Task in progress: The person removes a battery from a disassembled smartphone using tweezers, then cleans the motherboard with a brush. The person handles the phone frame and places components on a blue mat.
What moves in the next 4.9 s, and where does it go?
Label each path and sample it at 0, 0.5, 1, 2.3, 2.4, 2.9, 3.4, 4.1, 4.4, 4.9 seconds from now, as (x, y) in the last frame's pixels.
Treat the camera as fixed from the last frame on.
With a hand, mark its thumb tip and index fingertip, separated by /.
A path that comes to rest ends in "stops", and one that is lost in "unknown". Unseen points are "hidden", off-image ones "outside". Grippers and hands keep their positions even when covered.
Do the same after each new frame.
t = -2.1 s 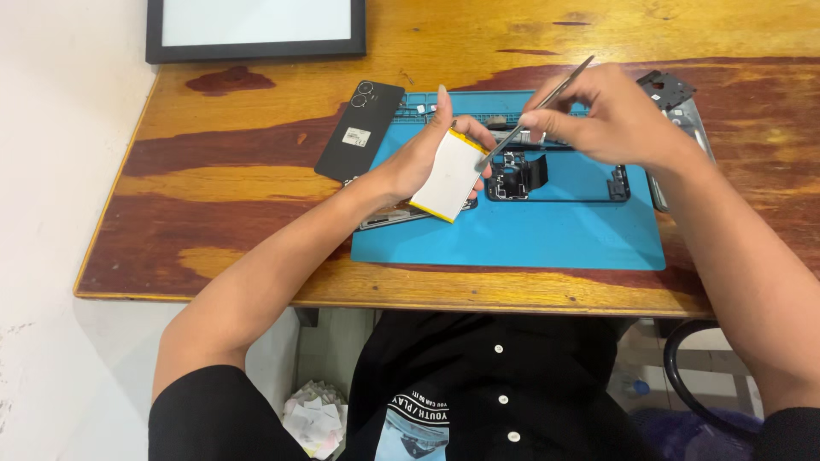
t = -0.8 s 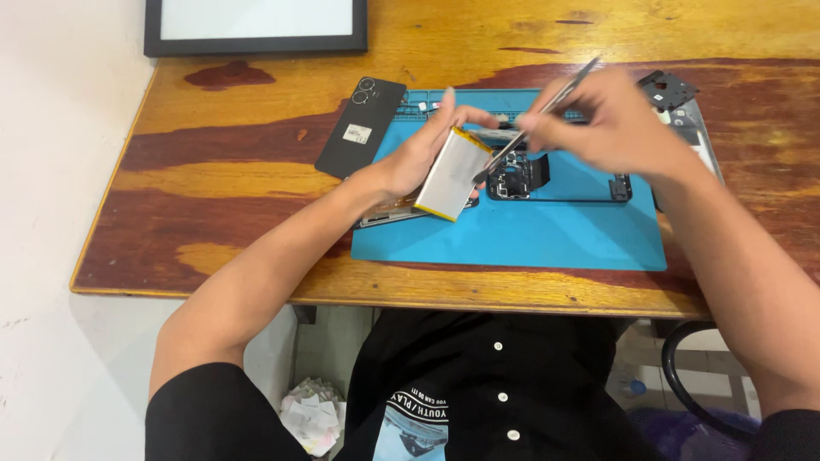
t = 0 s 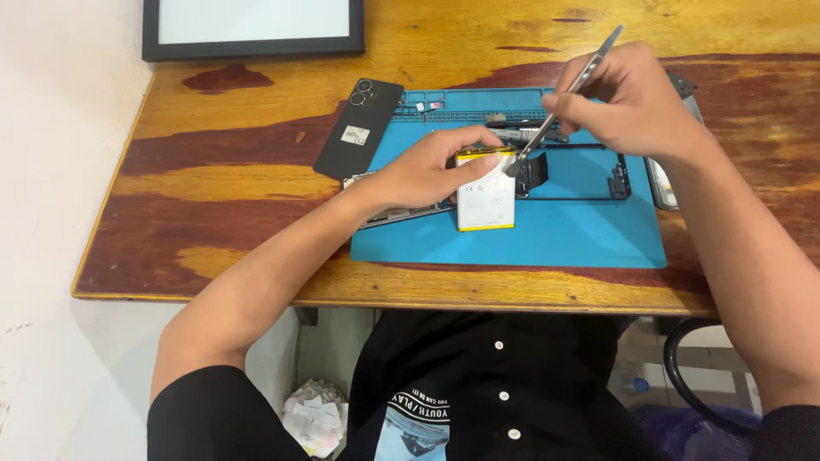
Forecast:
thin metal pry tool: (564, 101) (553, 108) (555, 98) (542, 120) (550, 90) (540, 110) stops
left hand: (496, 165)/(503, 157) (499, 171)/(504, 156) (498, 173)/(503, 156) (497, 197)/(499, 170) (496, 194)/(500, 169) (497, 185)/(501, 170) stops
right hand: (548, 102)/(557, 115) (542, 115)/(537, 113) (544, 107)/(541, 109) (515, 148)/(510, 145) (536, 102)/(524, 116) (531, 108)/(525, 122) (524, 108)/(534, 117) (521, 113)/(530, 121) stops

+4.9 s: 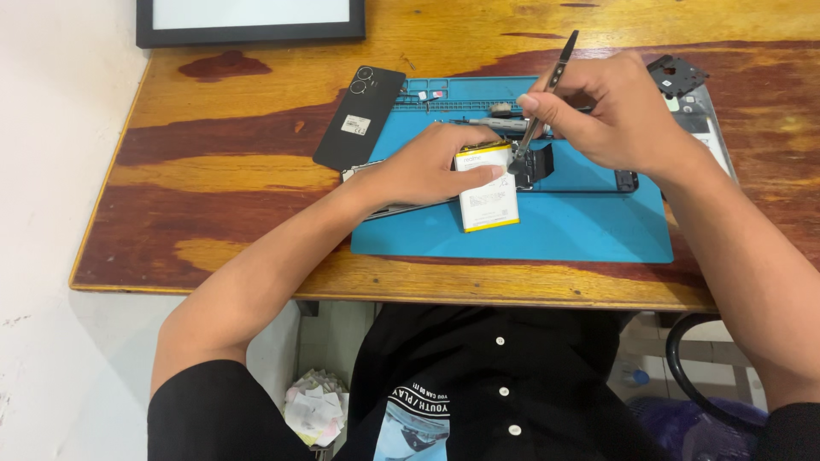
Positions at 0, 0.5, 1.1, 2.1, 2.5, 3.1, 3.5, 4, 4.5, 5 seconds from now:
thin metal pry tool: (545, 100) (543, 101) (541, 103) (530, 108) (521, 121) (526, 107) (530, 105) (521, 114) (514, 126) (533, 105)
left hand: (499, 176)/(504, 160) (501, 172)/(502, 161) (500, 144)/(501, 163) (497, 140)/(492, 167) (494, 139)/(495, 165) (496, 141)/(490, 166) (496, 147)/(495, 160) (496, 146)/(499, 156) (492, 140)/(498, 159) (487, 120)/(497, 159)
right hand: (528, 106)/(535, 110) (528, 105)/(533, 107) (528, 106)/(526, 110) (518, 115)/(516, 115) (512, 126)/(510, 123) (513, 114)/(511, 110) (517, 109)/(516, 107) (509, 119)/(507, 119) (502, 132)/(501, 128) (518, 108)/(519, 113)

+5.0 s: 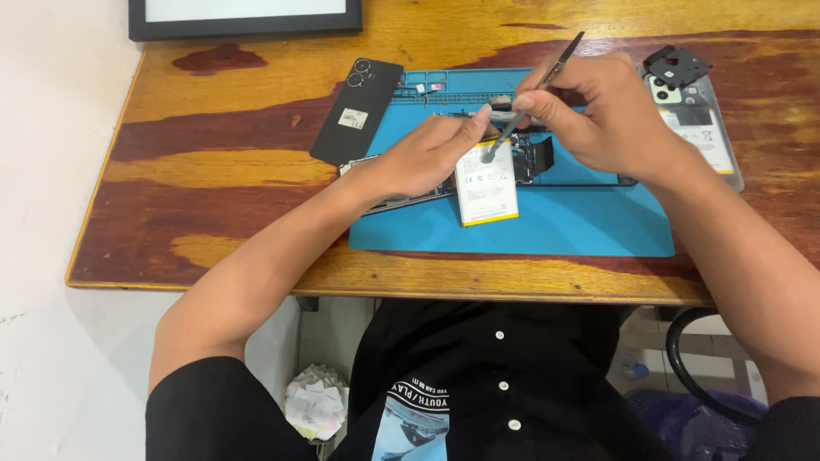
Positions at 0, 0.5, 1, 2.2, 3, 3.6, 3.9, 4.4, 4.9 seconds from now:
white phone battery with yellow edges: (486, 182) (486, 182) (487, 182) (473, 177) (390, 97) (399, 104) (420, 125) (414, 119) (415, 118)
thin metal pry tool: (533, 97) (525, 104) (523, 121) (527, 123) (447, 181) stops
left hand: (486, 113)/(497, 153) (479, 105)/(500, 139) (477, 105)/(509, 133) (450, 84)/(504, 123) (237, 4)/(374, 20) (252, 12)/(393, 25) (297, 28)/(423, 51) (276, 14)/(411, 37) (283, 20)/(418, 24)
right hand: (517, 100)/(519, 106) (514, 110)/(516, 112) (518, 125)/(506, 131) (522, 126)/(504, 129) (460, 196)/(437, 167) (466, 196)/(441, 165) (469, 195)/(445, 163) (469, 195)/(442, 162) (463, 197)/(440, 161)

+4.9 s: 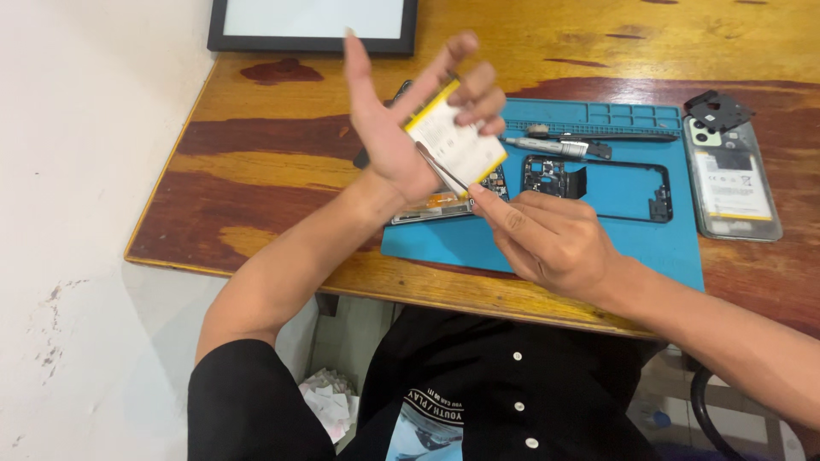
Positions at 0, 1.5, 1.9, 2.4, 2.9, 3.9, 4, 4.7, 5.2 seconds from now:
white phone battery with yellow edges: (455, 138) (449, 131) (454, 138) (420, 109) (431, 117) (474, 122) (477, 136) (518, 259) (523, 257)
thin metal pry tool: (479, 197) (475, 198) (474, 200) (471, 194) (545, 126) (618, 130) (634, 143) (649, 146) (652, 151)
left hand: (345, 42)/(468, 53) (332, 39)/(456, 49) (339, 46)/(461, 57) (287, 19)/(405, 37) (348, 31)/(439, 45) (492, 90)/(483, 65) (497, 109)/(497, 77) (555, 269)/(568, 230) (555, 270)/(569, 236)
right hand: (493, 218)/(476, 181) (496, 222)/(470, 183) (497, 224)/(469, 186) (492, 221)/(466, 185) (553, 146)/(541, 130) (588, 130)/(614, 139) (607, 145)/(631, 151) (613, 156)/(662, 159) (616, 141)/(634, 146)

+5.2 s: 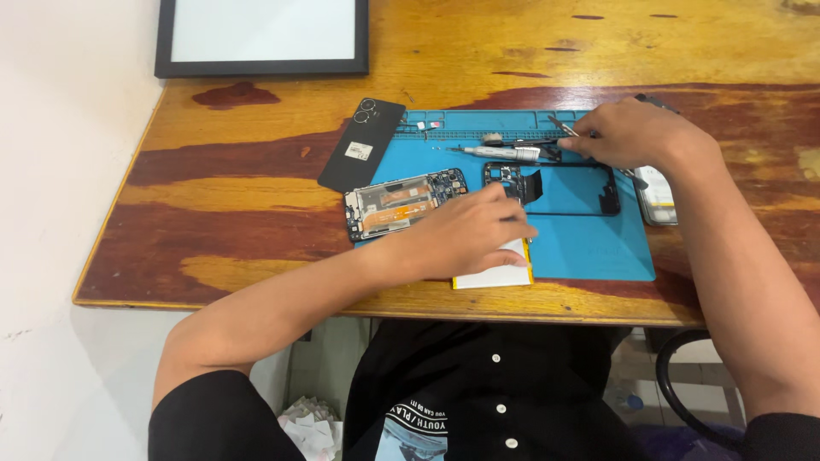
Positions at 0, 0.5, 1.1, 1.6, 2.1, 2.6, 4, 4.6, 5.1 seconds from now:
left hand: (523, 270)/(532, 236) (419, 217)/(421, 168) (411, 224)/(423, 190) (424, 242)/(419, 191) (459, 263)/(410, 211) (437, 250)/(406, 190) (443, 253)/(406, 211) (440, 251)/(416, 209) (441, 258)/(417, 214)

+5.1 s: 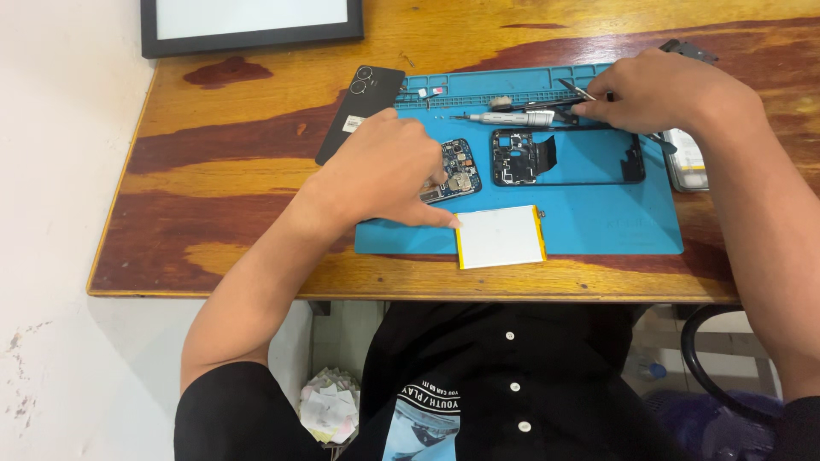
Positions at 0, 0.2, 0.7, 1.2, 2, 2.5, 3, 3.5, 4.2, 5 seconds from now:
thin metal pry tool: (618, 117) (618, 116) (561, 77) (507, 162) (501, 159) (543, 141) (555, 139) (556, 101) (529, 108) (518, 86)
left hand: (451, 234)/(425, 189) (447, 219)/(443, 156) (438, 211)/(438, 152) (436, 210)/(435, 154) (436, 210)/(431, 158) (439, 209)/(434, 162) (438, 209)/(433, 161) (439, 209)/(434, 159) (439, 210)/(435, 157) (436, 210)/(433, 149)
right hand: (582, 110)/(600, 109) (582, 110)/(601, 110) (527, 76)/(553, 89) (479, 167)/(483, 154) (473, 167)/(485, 156) (524, 154)/(526, 139) (561, 148)/(542, 132) (551, 114)/(553, 98) (528, 117)/(530, 103) (523, 67)/(526, 63)

